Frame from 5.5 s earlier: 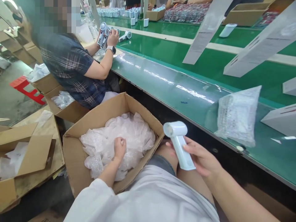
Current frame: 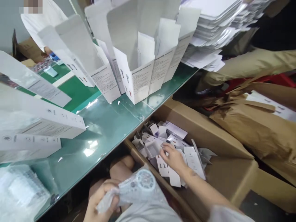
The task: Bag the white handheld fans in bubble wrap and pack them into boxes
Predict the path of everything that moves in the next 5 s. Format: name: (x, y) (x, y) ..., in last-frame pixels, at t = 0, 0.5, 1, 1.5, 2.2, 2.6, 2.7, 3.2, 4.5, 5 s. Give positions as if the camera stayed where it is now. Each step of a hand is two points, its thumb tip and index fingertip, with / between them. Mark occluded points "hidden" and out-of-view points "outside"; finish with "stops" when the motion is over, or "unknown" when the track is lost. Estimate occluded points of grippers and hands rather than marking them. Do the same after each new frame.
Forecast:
pale blue-white handheld fan: (134, 187) hidden (14, 211) hidden hidden hidden hidden (19, 184) hidden hidden
bubble wrap bag: (127, 192) hidden (11, 211) hidden hidden hidden hidden (19, 184) hidden hidden
white product box: (155, 148) (78, 204) outside outside (10, 206) (32, 194) (32, 196) (48, 192) (65, 115) (65, 115)
right hand: (161, 150)/(161, 153) (101, 176)/(98, 183) outside/(75, 217) outside (45, 181)/outside (37, 192)/(18, 155) (35, 194)/(14, 160) (46, 192)/(32, 155) (163, 121)/(160, 122) unknown

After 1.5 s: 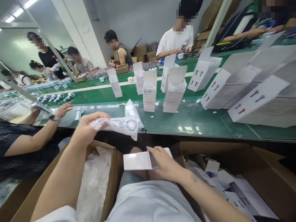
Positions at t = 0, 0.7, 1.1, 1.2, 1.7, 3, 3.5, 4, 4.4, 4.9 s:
pale blue-white handheld fan: (121, 125) (144, 87) (167, 90) (164, 91) (194, 104) hidden hidden hidden hidden hidden
bubble wrap bag: (116, 125) (138, 88) (163, 89) (162, 89) (194, 104) hidden hidden hidden hidden hidden
white product box: (142, 160) (171, 110) (168, 114) (167, 115) (182, 117) (194, 92) stops
bubble-wrapped handheld fan: (133, 113) (133, 113) (133, 113) (133, 113) (133, 113) hidden hidden hidden (111, 118) (112, 94)
white product box: hidden hidden hidden hidden hidden hidden hidden outside (152, 108) (130, 113)
left hand: (110, 122)/(108, 120) (130, 83)/(127, 82) (159, 79)/(156, 80) (159, 82)/(160, 84) (186, 105)/(189, 100) unknown
right hand: (160, 165)/(148, 148) (185, 112)/(175, 101) (169, 115)/(174, 96) (167, 115)/(172, 97) (181, 116)/(190, 99) (287, 148)/(275, 149) unknown

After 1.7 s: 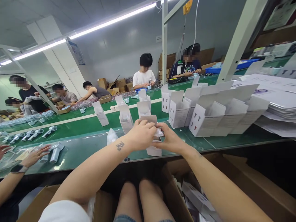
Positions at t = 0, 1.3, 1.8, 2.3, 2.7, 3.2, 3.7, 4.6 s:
white product box: (154, 144) (161, 120) stops
bubble-wrapped handheld fan: (112, 137) hidden hidden hidden (77, 165) (73, 138) (91, 133) (113, 126)
white product box: hidden hidden hidden (271, 207) (125, 142) (111, 146) (112, 149) (115, 150)
right hand: (153, 143)/(155, 128) (232, 158)/(228, 160) unknown

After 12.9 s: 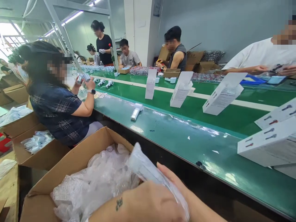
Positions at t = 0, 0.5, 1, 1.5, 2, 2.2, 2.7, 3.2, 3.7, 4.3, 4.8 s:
pale blue-white handheld fan: (155, 176) (188, 155) (215, 137) stops
bubble wrap bag: (153, 174) (186, 154) (214, 137) stops
pale blue-white handheld fan: (136, 112) (137, 110) (152, 152) (163, 178) (161, 187) (157, 193) (154, 192) (137, 203) (146, 197) (152, 197) (151, 190)
bubble wrap bag: hidden hidden hidden hidden hidden hidden hidden (126, 177) (133, 165) (135, 163) (138, 159)
left hand: (173, 213)/(184, 221) (138, 116)/(135, 116) (133, 161)/(130, 156) (118, 156)/(118, 159) (126, 195)/(125, 188) (124, 198)/(127, 194) (124, 196)/(123, 190) (126, 175)/(125, 179) (128, 181)/(128, 176) (127, 183)/(133, 178) (132, 184)/(135, 181)

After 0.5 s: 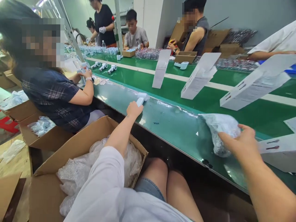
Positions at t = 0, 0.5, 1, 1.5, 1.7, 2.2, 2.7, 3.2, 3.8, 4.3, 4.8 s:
pale blue-white handheld fan: (193, 152) (227, 135) stops
bubble wrap bag: (191, 151) (226, 135) stops
pale blue-white handheld fan: (141, 101) (154, 147) (163, 173) (160, 182) (156, 187) (152, 187) (135, 197) (144, 191) (150, 193) (150, 184) (152, 179)
bubble wrap bag: hidden hidden hidden hidden hidden hidden (125, 169) (132, 157) (135, 157) (139, 153) (149, 148)
left hand: (141, 106)/(137, 107) (132, 153)/(130, 147) (118, 147)/(118, 149) (124, 182)/(124, 175) (123, 184)/(125, 180) (122, 182)/(122, 176) (124, 168)/(124, 171) (126, 173)/(127, 168) (125, 177)/(131, 172) (130, 177)/(134, 175) (142, 164)/(140, 163)

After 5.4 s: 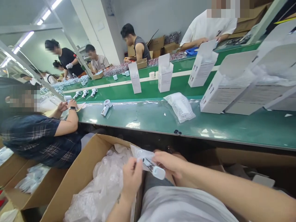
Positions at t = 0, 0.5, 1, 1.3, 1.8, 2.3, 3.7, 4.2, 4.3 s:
pale blue-white handheld fan: (152, 166) (151, 142) (163, 110) (166, 111) stops
bubble wrap bag: (143, 157) (149, 141) (162, 110) (166, 111) stops
pale blue-white handheld fan: (106, 107) (106, 107) (122, 107) (136, 119) (146, 158) hidden (128, 175) stops
bubble wrap bag: hidden hidden hidden hidden hidden (113, 144) (122, 191) stops
left hand: (140, 161)/(141, 169) (174, 169)/(171, 172) (127, 110)/(123, 112) (139, 128)/(136, 127) unknown
right hand: (150, 161)/(154, 161) (152, 136)/(149, 139) (161, 109)/(164, 102) (136, 120)/(139, 120) (141, 157)/(141, 154) unknown

